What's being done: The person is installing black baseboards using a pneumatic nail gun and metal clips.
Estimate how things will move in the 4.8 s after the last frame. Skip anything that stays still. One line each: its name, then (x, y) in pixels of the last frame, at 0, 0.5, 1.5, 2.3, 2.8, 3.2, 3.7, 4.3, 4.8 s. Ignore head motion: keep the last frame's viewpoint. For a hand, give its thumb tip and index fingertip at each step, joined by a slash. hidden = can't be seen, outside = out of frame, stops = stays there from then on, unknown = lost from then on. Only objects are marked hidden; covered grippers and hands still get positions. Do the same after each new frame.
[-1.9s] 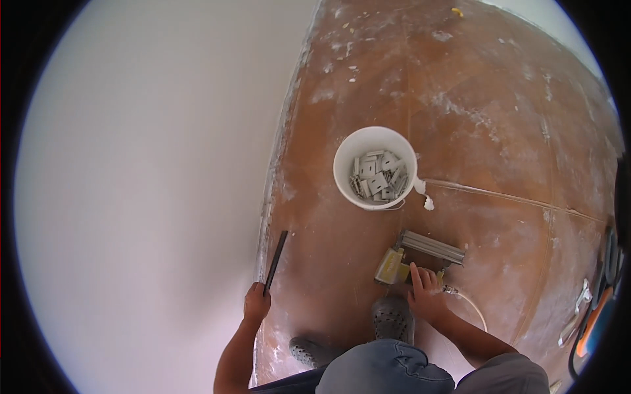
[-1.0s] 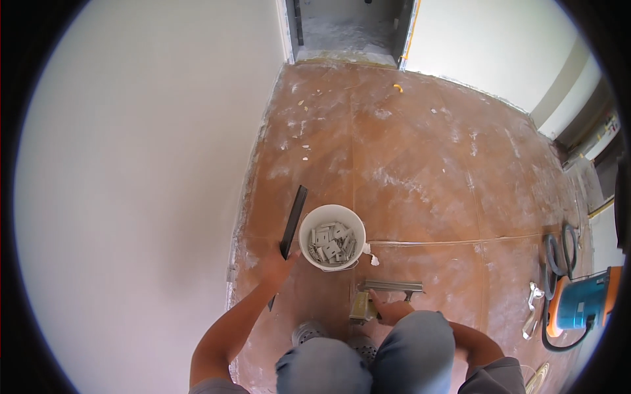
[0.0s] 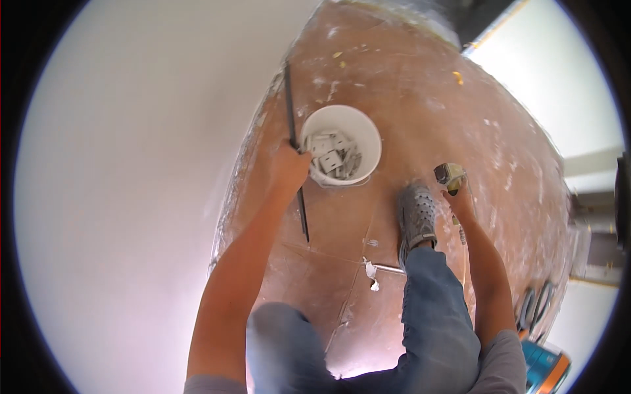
black baseboard piece: (296, 158) (315, 134) (275, 205) (276, 193) (313, 158) (315, 155) (322, 157) (329, 161) (323, 187)
yellow pneumatic nail gun: (453, 185) (439, 152) hidden (447, 143) stops
white bucket of clips: (340, 146) (350, 127) (376, 118) stops
metal clip: hidden hidden hidden (381, 118) (361, 118) (356, 120) (349, 121) (361, 127) (367, 127)
left hand: (307, 151)/(296, 148) (326, 129)/(318, 133) (284, 190)/(279, 180) (293, 170)/(285, 163) (327, 155)/(322, 141) (327, 156)/(324, 144) (332, 158)/(329, 146) (339, 162)/(333, 150) (350, 164)/(342, 156)
right hand: (443, 190)/(465, 172) (436, 152)/(440, 132) (369, 128)/(358, 120) (386, 112)/(384, 107) (372, 110)/(365, 106) (358, 117)/(354, 114) (354, 114)/(349, 117) (355, 130)/(349, 129) (363, 135)/(357, 126)

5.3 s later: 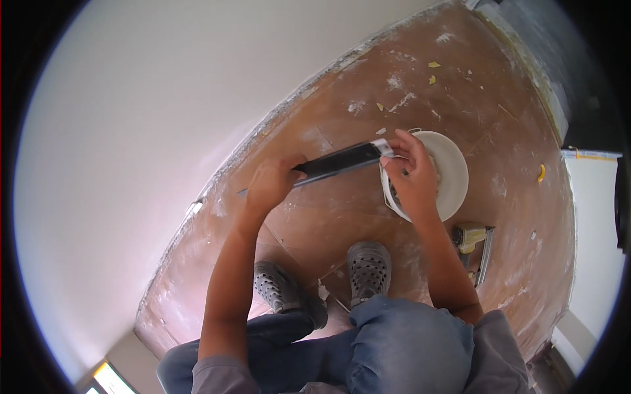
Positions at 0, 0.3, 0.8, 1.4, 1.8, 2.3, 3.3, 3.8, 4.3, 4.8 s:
black baseboard piece: (308, 172) (270, 128) (268, 116) (261, 118) (262, 119) (258, 119) (262, 112) (265, 113) (264, 112) (257, 114)
yellow pneumatic nail gun: (472, 246) (472, 246) (472, 246) (472, 246) (469, 248) (433, 224) (338, 112) stops
white bucket of clips: (426, 177) (426, 177) (433, 168) (462, 165) stops
metal clip: (384, 149) (329, 85) (317, 71) (311, 72) (313, 72) (310, 72) (307, 72) (309, 72) (307, 71) (301, 69)
left hand: (304, 176)/(304, 164) (271, 131)/(272, 122) (268, 115)/(273, 102) (295, 108)/(292, 94) (282, 89)/(286, 99) (279, 87)/(285, 98) (276, 89)/(284, 107) (278, 91)/(289, 110) (277, 91)/(284, 108) (272, 93)/(277, 109)
right hand: (383, 163)/(397, 134) (387, 199)/(403, 169) (402, 193)/(405, 168) (465, 197)/(476, 179) (456, 270)/(481, 256) (431, 229)/(427, 224) (339, 104)/(333, 105) (340, 104)/(335, 107) (337, 105)/(335, 109) (334, 104)/(331, 108)

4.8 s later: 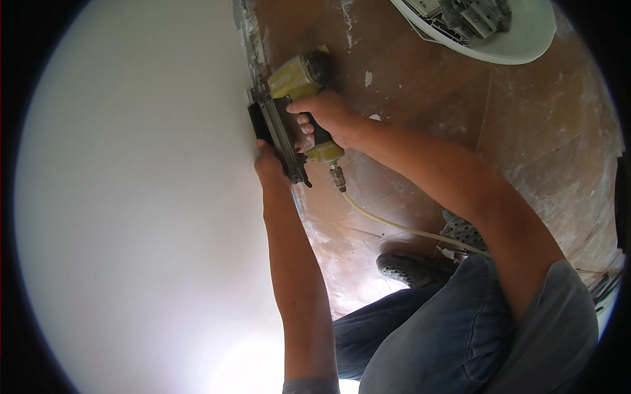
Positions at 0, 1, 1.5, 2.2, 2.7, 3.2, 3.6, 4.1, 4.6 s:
left hand: (261, 138)/(282, 137) (262, 138)/(280, 137) (263, 139)/(281, 137) (264, 146)/(287, 142) (264, 145)/(289, 143) (273, 152)/(281, 156) (272, 143)/(266, 134) (272, 127)/(266, 107) (268, 124)/(265, 104)

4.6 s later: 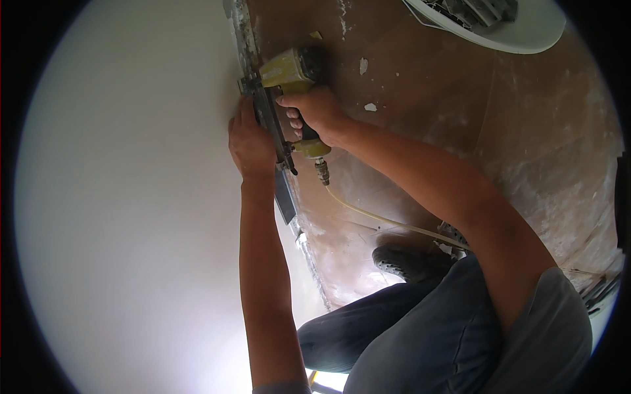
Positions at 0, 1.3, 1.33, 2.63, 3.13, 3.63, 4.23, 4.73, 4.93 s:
left hand: (253, 118)/(249, 98) (247, 114)/(248, 106) (247, 114)/(247, 106) (281, 127)/(266, 130) (290, 130)/(274, 135) stops

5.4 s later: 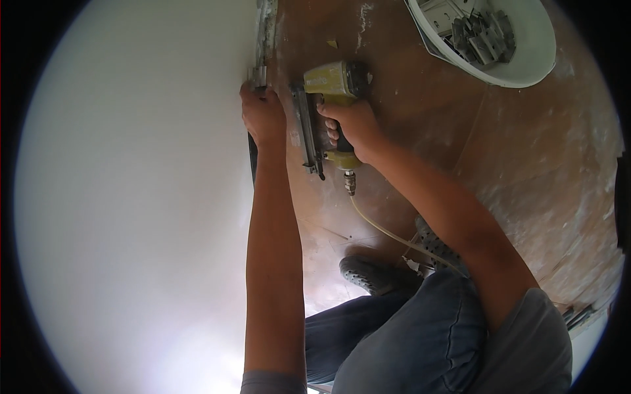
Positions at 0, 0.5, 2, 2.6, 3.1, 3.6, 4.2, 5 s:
black baseboard piece: (253, 153) (253, 153) (253, 153) (253, 153) (256, 159) (264, 163) (331, 170) (342, 175)
yellow pneumatic nail gun: (330, 113) (333, 113) (533, 170) (532, 188) stops
metal clip: (257, 77) (272, 73) (376, 169) (374, 165) (349, 162) stops
metal clip: hidden hidden hidden hidden hidden (500, 34) (375, 115) (381, 135)
left hand: (270, 88)/(254, 83) (283, 86)/(265, 84) (374, 175)/(370, 153) (369, 169)/(362, 152) (268, 160)/(254, 155) (270, 149)/(265, 145) (317, 186)/(311, 171) (325, 191)/(319, 178)
right hand: (319, 109)/(324, 112) (324, 111)/(328, 113) (513, 188)/(540, 156) (470, 13)/outside (492, 14)/(494, 5) (492, 23)/(497, 16) (395, 119)/(384, 106) (394, 144)/(386, 118)

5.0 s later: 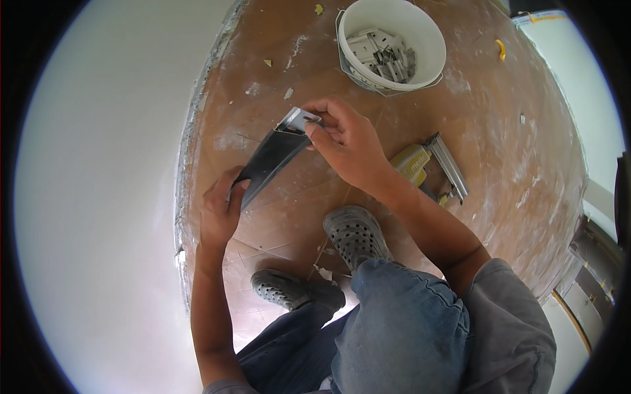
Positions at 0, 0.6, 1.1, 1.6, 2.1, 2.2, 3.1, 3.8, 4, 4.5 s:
black baseboard piece: (261, 167) (260, 169) (266, 179) (265, 155) (197, 124) (197, 120) (195, 110) (195, 117) stops
white bucket of clips: (390, 45) (390, 45) (390, 45) (390, 45) (390, 45) (390, 45) (390, 45) (424, 23) (434, 14) (434, 14)
metal clip: (301, 121) (296, 125) (317, 138) (317, 90) (224, 47) (228, 46) (223, 41) (225, 41) (219, 46) (221, 48)
left hand: (245, 182)/(242, 169) (244, 180)/(241, 166) (252, 182)/(252, 169) (244, 184)/(240, 175) (192, 141)/(187, 135) (192, 138)/(187, 131) (197, 86)/(212, 90) (197, 82)/(214, 88) (193, 87)/(212, 95) (196, 87)/(219, 99)
right hand: (310, 127)/(306, 111) (311, 130)/(306, 121) (296, 153)/(299, 140) (301, 102)/(305, 88) (216, 100)/(226, 76) (213, 101)/(221, 74) (213, 92)/(211, 64) (389, 65)/(394, 51) (417, 130)/(426, 111) (419, 191)/(440, 160)

